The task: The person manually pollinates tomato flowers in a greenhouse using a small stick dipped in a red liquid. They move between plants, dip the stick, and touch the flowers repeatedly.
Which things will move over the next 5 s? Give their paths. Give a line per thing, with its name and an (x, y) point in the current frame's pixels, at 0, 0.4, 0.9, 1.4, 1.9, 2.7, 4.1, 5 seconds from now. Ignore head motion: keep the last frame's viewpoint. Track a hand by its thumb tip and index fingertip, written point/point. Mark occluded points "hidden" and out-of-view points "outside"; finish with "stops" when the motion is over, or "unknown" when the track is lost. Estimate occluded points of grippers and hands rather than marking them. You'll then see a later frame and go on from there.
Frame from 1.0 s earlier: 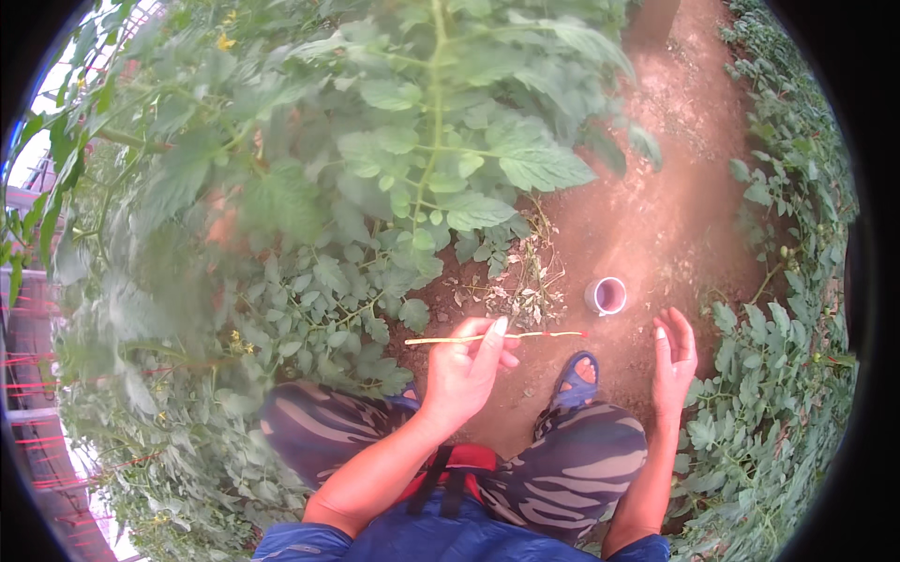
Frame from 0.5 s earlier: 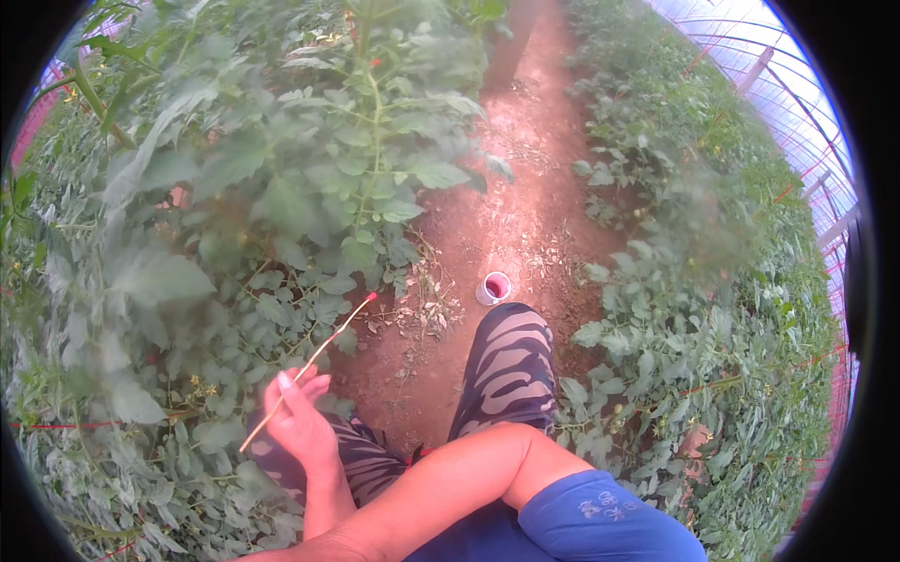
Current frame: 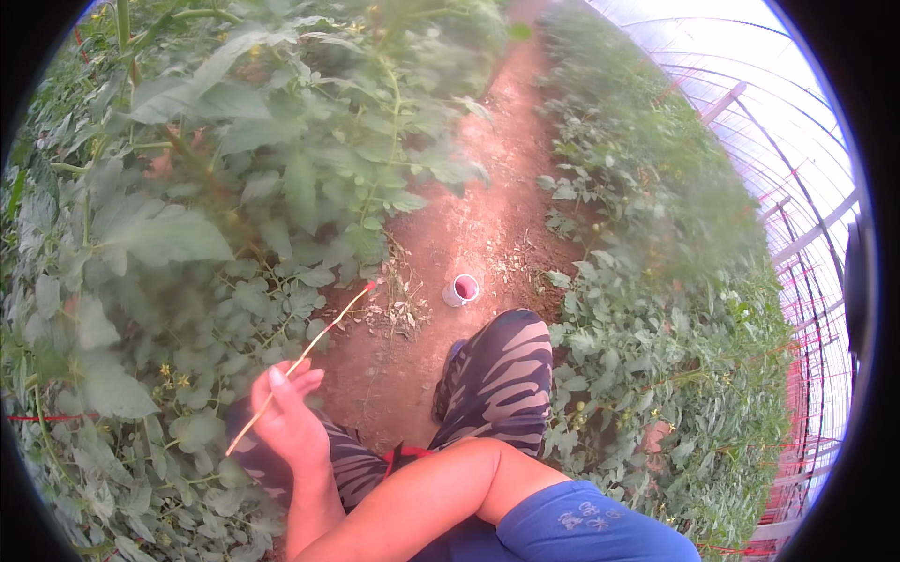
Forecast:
thin red-tipped stick: (297, 364) (323, 362) (393, 318) (386, 250) (364, 227) (358, 214) (355, 207) (352, 204)
left hand: (272, 372)/(282, 362) (318, 373)/(306, 366) (394, 330)/(389, 314) (390, 251)/(385, 241) (372, 222)/(366, 213) (367, 211)/(359, 206) (365, 204)/(354, 202) (363, 200)/(353, 197)

